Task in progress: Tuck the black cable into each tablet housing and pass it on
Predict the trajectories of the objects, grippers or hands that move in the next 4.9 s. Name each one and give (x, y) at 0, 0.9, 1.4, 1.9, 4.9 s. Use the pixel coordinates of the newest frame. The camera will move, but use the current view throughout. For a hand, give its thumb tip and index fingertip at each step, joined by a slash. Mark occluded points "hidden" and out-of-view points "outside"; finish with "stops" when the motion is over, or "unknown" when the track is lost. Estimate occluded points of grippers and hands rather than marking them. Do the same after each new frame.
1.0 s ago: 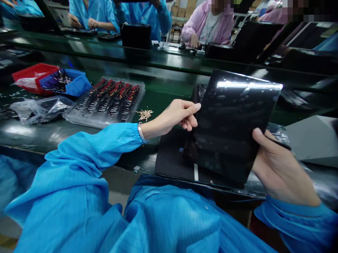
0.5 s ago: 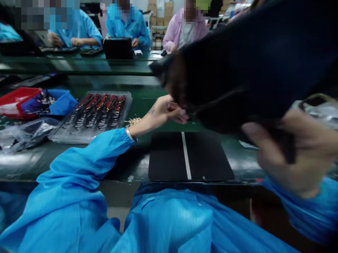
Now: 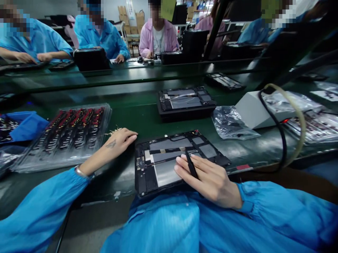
black tablet housing: (177, 160) (126, 93) (104, 96) (90, 97) (90, 97)
black tweezers: (191, 165) (225, 141) (242, 129) (284, 141) (263, 138)
black foam pad with white stripe: (169, 192) (129, 112) hidden hidden hidden
left hand: (136, 135)/(137, 134) (98, 93)/(92, 89) unknown

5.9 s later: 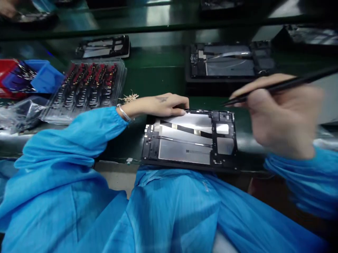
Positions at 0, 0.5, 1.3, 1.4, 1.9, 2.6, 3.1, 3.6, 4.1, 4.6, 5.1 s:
black tweezers: (280, 86) (211, 94) (208, 95) (208, 96) (210, 95) (225, 91) (210, 96) (190, 102) (190, 97) (191, 101) (190, 96)
black flex cable: hidden hidden hidden hidden hidden hidden hidden (127, 60) (169, 87) (177, 98) (170, 95)
beige adhesive backing strip: hidden hidden hidden hidden hidden hidden hidden hidden (170, 87) (176, 87) (133, 96)
left hand: (184, 112)/(186, 113) (179, 113)/(182, 113) (179, 113)/(182, 113) (179, 113)/(182, 113) (179, 113)/(181, 113) (172, 110)/(176, 107) (110, 72)/(112, 70) (120, 67)/(128, 70) (180, 130)/(183, 129) (172, 99)/(168, 103) (127, 93)/(132, 94)
right hand: (230, 90)/(224, 92) (194, 100)/(194, 103) (192, 102)/(192, 105) (192, 102)/(192, 105) (194, 102)/(195, 105) (200, 100)/(199, 102) unknown

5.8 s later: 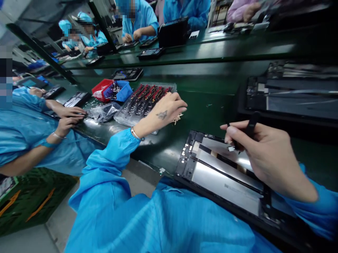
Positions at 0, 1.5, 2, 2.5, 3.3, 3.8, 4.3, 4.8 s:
black tweezers: (249, 130) hidden hidden (284, 145) (264, 145) (284, 161) (289, 161) (286, 160)
black flex cable: (228, 126) hidden hidden (224, 152) (230, 119) (241, 150) (243, 152) (244, 153)
left hand: (187, 112)/(189, 110) (219, 127)/(214, 133) (158, 172)/(161, 171) (199, 165)/(196, 151) (246, 127)/(241, 137) (212, 135)/(217, 128) (223, 146)/(227, 143) (222, 149)/(227, 150)

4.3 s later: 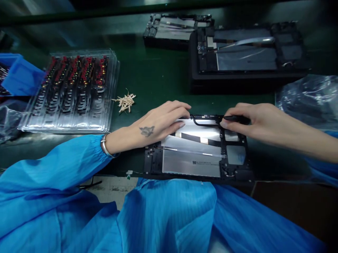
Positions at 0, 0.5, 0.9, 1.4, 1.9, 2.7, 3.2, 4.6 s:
black tablet housing: (196, 148) (196, 148) (196, 148) (196, 148) (196, 148) (196, 148) (194, 145) (248, 114)
black tweezers: (236, 119) (235, 119) (237, 117) (233, 120) (232, 120) hidden hidden (323, 142)
black flex cable: (203, 123) (204, 123) (206, 123) (206, 123) (206, 123) (219, 122) (213, 120) hidden
left hand: (185, 125)/(188, 120) (184, 127)/(190, 126) (185, 127)/(190, 125) (184, 126)/(194, 122) (186, 127)/(195, 121) (198, 121)/(215, 120) (212, 113)/(205, 117) (205, 82)/(183, 106)
right hand: (220, 122)/(221, 122) (219, 122)/(219, 122) (219, 121)/(221, 121) (220, 122)/(222, 124) (220, 122)/(223, 126) (242, 113)/(234, 116) unknown

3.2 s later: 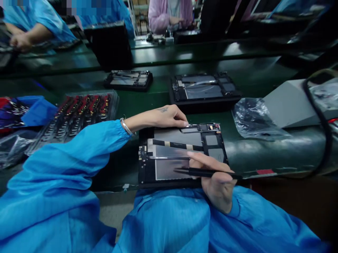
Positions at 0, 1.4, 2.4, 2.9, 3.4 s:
black tablet housing: (182, 153) (205, 124) (231, 64) (186, 158) (178, 158)
black tweezers: hidden (247, 133) (292, 146) (203, 172) (199, 175)
plain black foam pad: (177, 186) (177, 186) (177, 186) (177, 186) (168, 192)
left hand: (188, 125)/(186, 130) (175, 105)/(164, 120) (179, 111)/(172, 106) (146, 125)/(147, 126) (149, 148)/(143, 129)

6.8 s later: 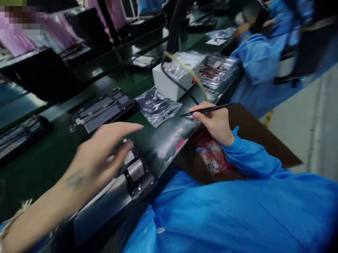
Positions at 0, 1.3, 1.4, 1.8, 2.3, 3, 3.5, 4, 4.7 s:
black tablet housing: (114, 190) (112, 190) (104, 200) (87, 213) (80, 217) (67, 227) (62, 246) stops
black tweezers: (209, 110) (102, 143) (86, 148) (90, 151) (89, 151) (89, 150) hidden hidden (52, 181)
black flex cable: hidden hidden hidden hidden hidden hidden hidden outside (17, 199)
left hand: (141, 142)/(166, 125) (83, 180)/(90, 172) (84, 185)/(92, 177) (85, 189)/(92, 180) (84, 189)/(92, 183) (83, 190)/(90, 177) outside outside (34, 213)/(45, 202)

